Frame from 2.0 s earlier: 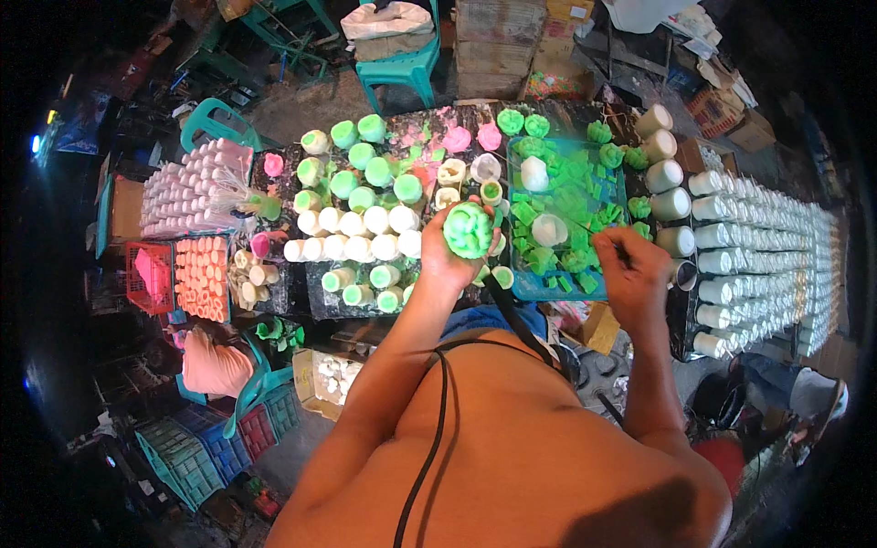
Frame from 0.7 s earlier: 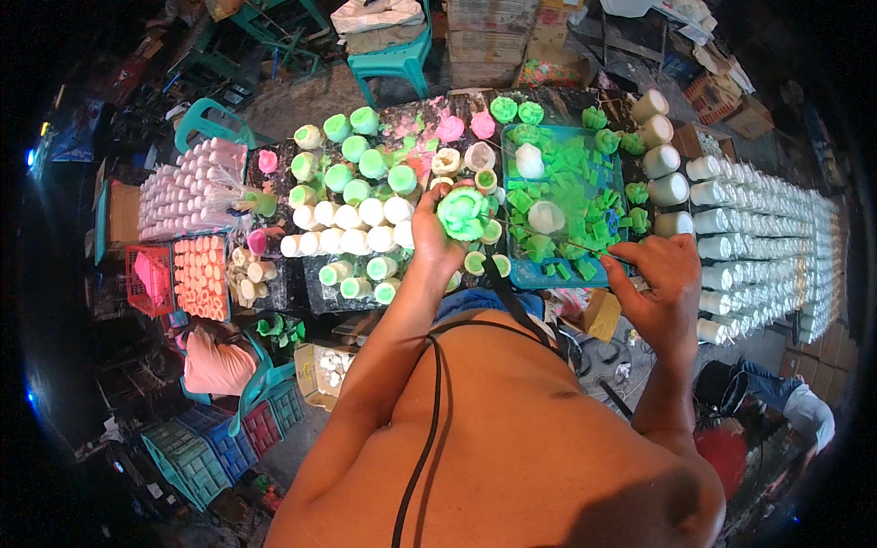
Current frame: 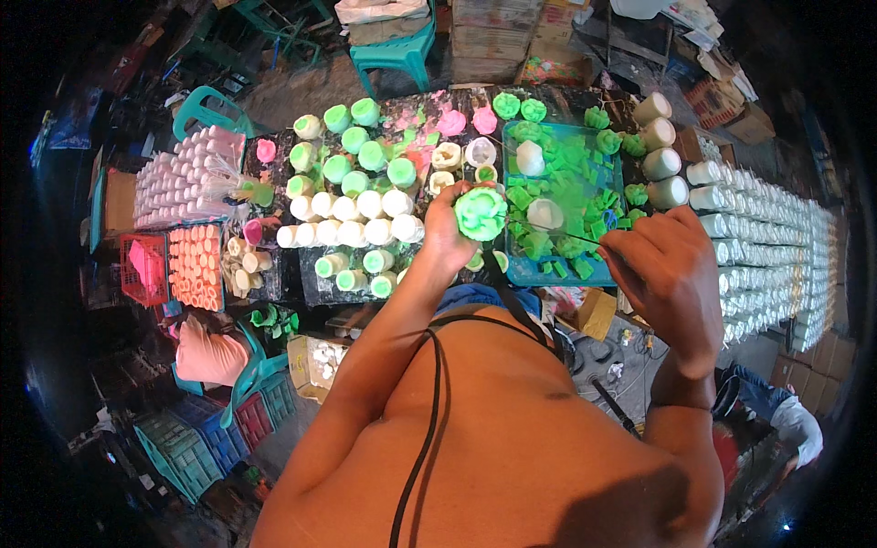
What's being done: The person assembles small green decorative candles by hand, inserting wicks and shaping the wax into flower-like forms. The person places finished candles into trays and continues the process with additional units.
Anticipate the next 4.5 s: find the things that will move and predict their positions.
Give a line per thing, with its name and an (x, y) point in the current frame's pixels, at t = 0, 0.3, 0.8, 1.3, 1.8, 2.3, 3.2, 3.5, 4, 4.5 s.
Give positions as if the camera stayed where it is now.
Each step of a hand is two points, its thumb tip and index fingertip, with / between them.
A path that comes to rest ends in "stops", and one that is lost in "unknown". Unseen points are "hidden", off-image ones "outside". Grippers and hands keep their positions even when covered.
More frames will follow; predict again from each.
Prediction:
thin hooked metal rod: (586, 240) (595, 244) (571, 208) (569, 181) (567, 185) (573, 187) (577, 180) (576, 179) (576, 181) (579, 189)
left hand: (464, 184)/(476, 188) (470, 186)/(489, 185) (475, 189)/(502, 187) stops
right hand: (611, 253)/(621, 249) (613, 265)/(615, 249) (530, 221)/(535, 210) (517, 214)/(523, 205) (512, 217)/(524, 212) (510, 220)/(520, 216) (513, 212)/(515, 212) (509, 210)/(515, 214) (507, 211)/(512, 217) (504, 216)/(510, 218)

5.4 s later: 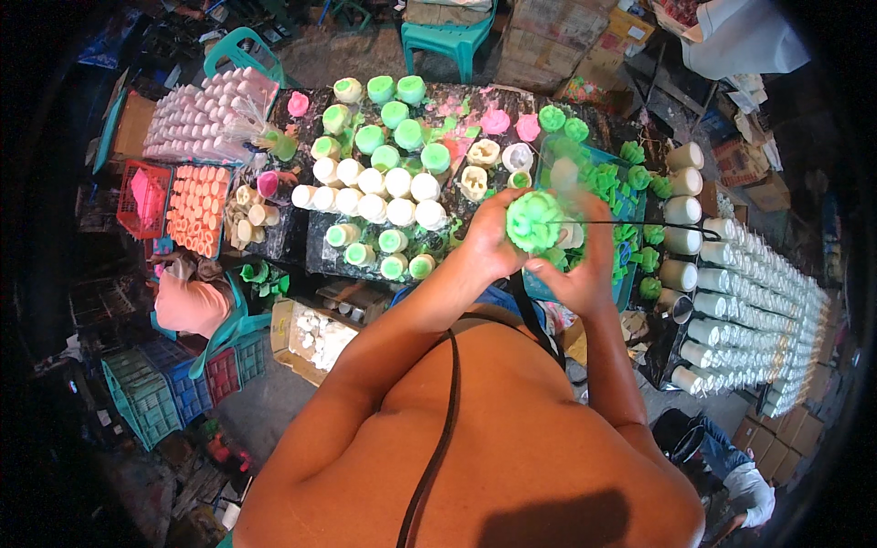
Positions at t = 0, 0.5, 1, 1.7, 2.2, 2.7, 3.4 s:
green flower candle: (534, 222) (596, 196) (579, 201) (572, 205) (557, 207) (541, 210) (540, 213)
left hand: (522, 188)/(548, 192) (505, 176)/(509, 192) (520, 176)/(517, 177) (461, 155)/(473, 174) (564, 236)/(570, 172) (561, 244)/(543, 175) (556, 244)/(538, 171)
right hand: (530, 249)/(569, 193) (630, 210)/(587, 171) (627, 204)/(554, 178) (616, 200)/(558, 180) (596, 193)/(548, 186) (541, 228)/(536, 201) (530, 234)/(518, 204)

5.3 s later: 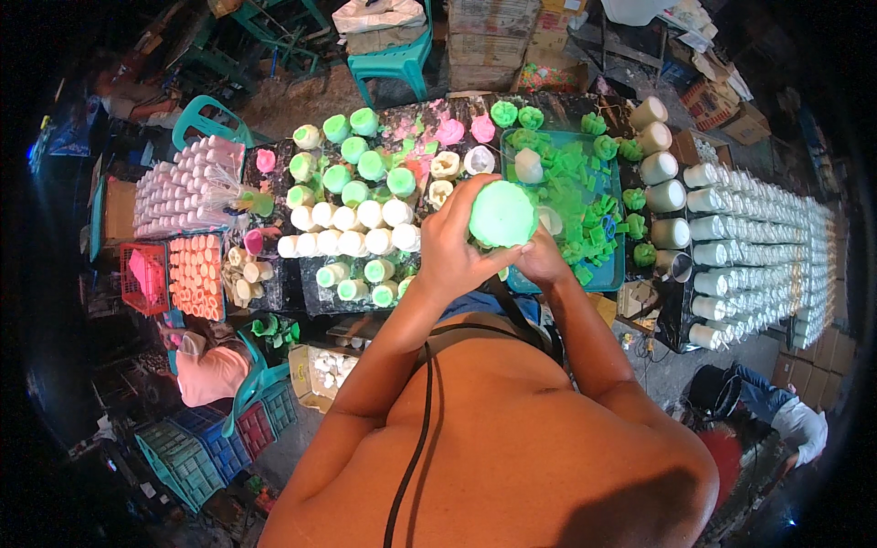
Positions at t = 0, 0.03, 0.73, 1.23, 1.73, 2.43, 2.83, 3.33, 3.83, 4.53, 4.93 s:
green flower candle: (503, 215) (502, 215) (503, 213) (503, 215) (501, 216) (505, 216) (505, 216) (505, 218) (435, 177) (537, 192) (564, 208)
left hand: (525, 246)/(491, 176) (525, 246)/(491, 176) (526, 242)/(491, 175) (526, 243)/(493, 177) (524, 246)/(491, 177) (526, 246)/(496, 178) (524, 248)/(497, 178) (527, 247)/(497, 180) (415, 170)/(444, 167) (505, 173)/(548, 197) (522, 168)/(571, 198)
right hand: (502, 227)/(487, 206) (502, 226)/(487, 206) (504, 226)/(488, 206) (502, 229)/(488, 210) (505, 229)/(490, 208) (509, 223)/(492, 205) (510, 225)/(494, 207) (507, 229)/(491, 202) (545, 233)/(552, 200) (527, 230)/(562, 165) (559, 238)/(579, 180)

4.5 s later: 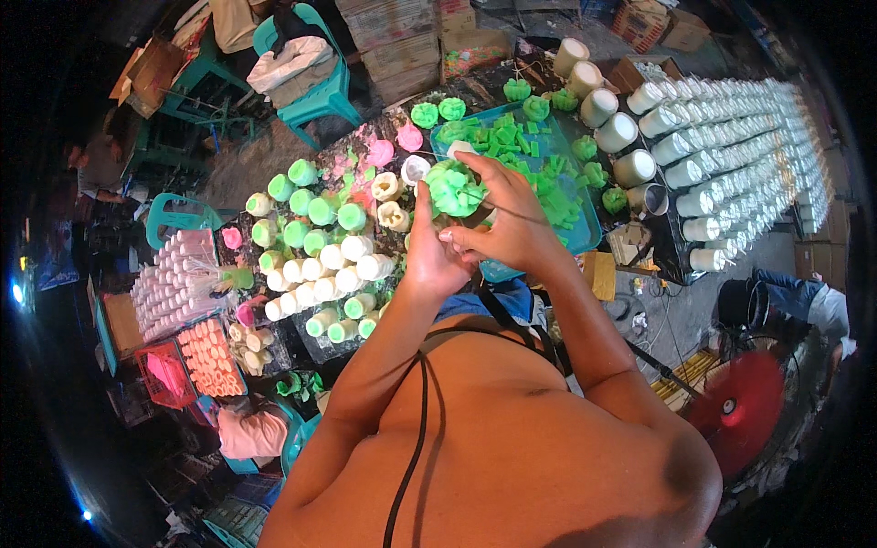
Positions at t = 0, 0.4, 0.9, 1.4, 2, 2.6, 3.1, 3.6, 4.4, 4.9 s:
green flower candle: (454, 189) (482, 195) (456, 185) (454, 185) (451, 182) (449, 181) (462, 190) (560, 215) (584, 235) (582, 232)
thin hooked metal rod: (528, 216) (526, 204) (524, 187) (525, 203) (523, 187) (525, 182) (528, 205) (597, 232) (515, 242) (452, 251)
thin white wick: hidden hidden hidden hidden hidden hidden (437, 155) (440, 173) (445, 196) (429, 177)
left hand: (419, 183)/(472, 187) (427, 173)/(491, 181) (416, 175)/(459, 162) (419, 176)/(447, 161) (415, 174)/(448, 161) (413, 176)/(442, 157) (426, 176)/(458, 170) (458, 205)/(468, 196) (456, 208)/(477, 205) (438, 202)/(463, 194)
right hand: (453, 231)/(463, 154) (486, 228)/(483, 163) (480, 232)/(480, 202) (475, 228)/(475, 202) (471, 230)/(473, 198) (460, 229)/(464, 193) (457, 224)/(485, 159) (546, 228)/(564, 200) (573, 245)/(600, 223) (449, 229)/(451, 220)

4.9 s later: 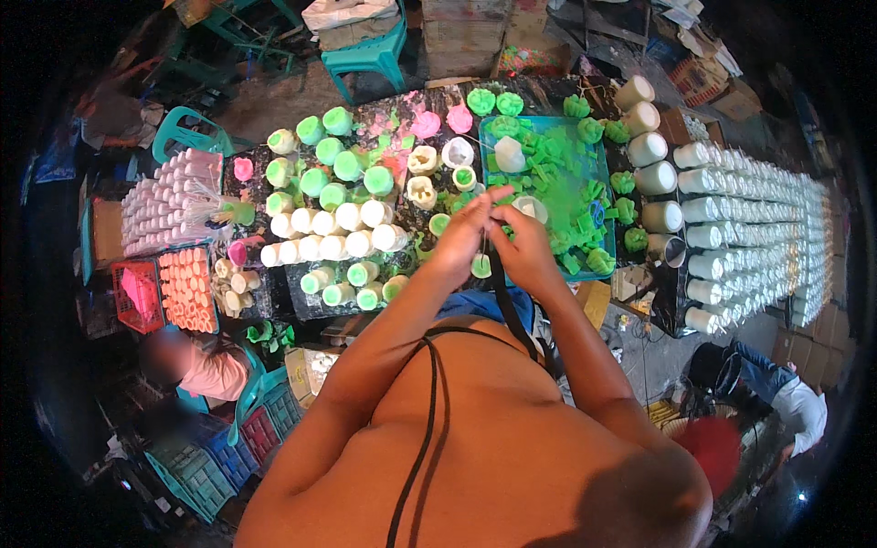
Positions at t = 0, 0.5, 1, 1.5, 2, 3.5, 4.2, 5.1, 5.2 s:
thin hooked metal rod: (484, 247) (512, 225) hidden hidden hidden hidden hidden hidden hidden
green flower candle: (378, 179) (378, 179) (378, 179) (378, 179) (378, 181) (394, 198) (405, 212) (406, 235) (406, 236)
white flexible candle mold: (384, 193) (384, 193) (384, 193) (384, 193) (386, 191) (401, 220) (394, 189) (399, 202) (399, 204)
thin white wick: (481, 167) (488, 196) (435, 190) (387, 187) hidden (384, 198) hidden hidden hidden
left hand: (484, 194)/(508, 193) (475, 207)/(486, 210) (486, 219)/(497, 215) (380, 220)/(384, 210) (340, 263)/(343, 254) (358, 199)/(375, 174) (360, 201)/(382, 178) (379, 196)/(398, 183) (381, 197)/(402, 185)
right hand: (488, 225)/(490, 216) (529, 239)/(527, 238) (569, 260)/(588, 258) (426, 179)/(426, 164) (394, 193)/(376, 170) (406, 190)/(395, 167) (431, 178)/(411, 175) (417, 182)/(403, 187) (413, 185)/(401, 189)

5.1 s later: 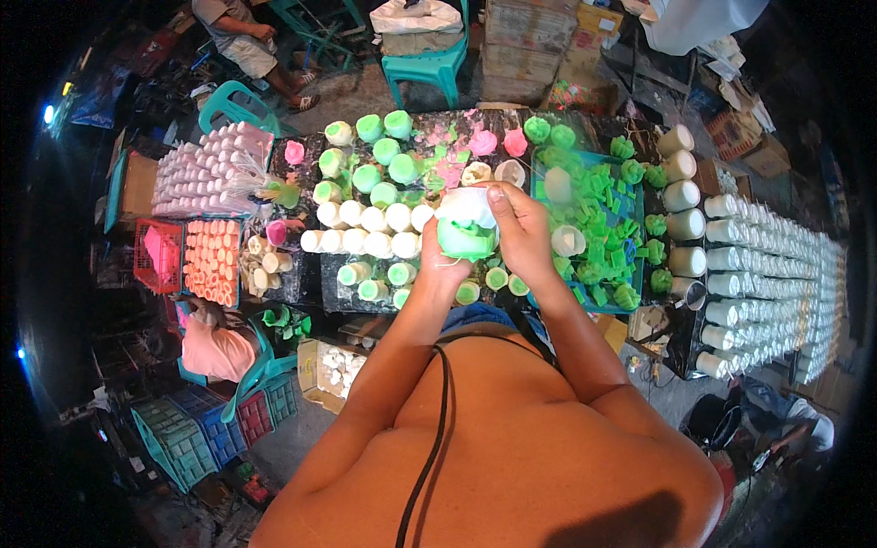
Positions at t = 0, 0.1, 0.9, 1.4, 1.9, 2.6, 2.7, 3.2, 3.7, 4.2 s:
green flower candle: (467, 238) (467, 240) (475, 230) (477, 229) (486, 228) (487, 247) (487, 248) (484, 259) (481, 222) (480, 227)
white flexible candle mold: (467, 207) (467, 208) (475, 198) (477, 194) (487, 195) (495, 201) (495, 203) (497, 218) (514, 196) (500, 204)
left hand: (443, 199)/(463, 190) (445, 200)/(466, 193) (454, 188)/(466, 174) (450, 188)/(472, 178) (460, 189)/(471, 179) (456, 194)/(496, 192) (456, 193)/(499, 190) (450, 196)/(498, 196) (450, 192)/(489, 192) (466, 192)/(494, 195)
right hand: (491, 190)/(474, 193) (487, 192)/(472, 194) (488, 193)/(482, 180) (490, 198)/(492, 169) (509, 199)/(509, 195) (514, 176)/(502, 193) (511, 176)/(502, 200) (532, 170)/(506, 197) (513, 199)/(519, 192) (512, 187)/(519, 174)

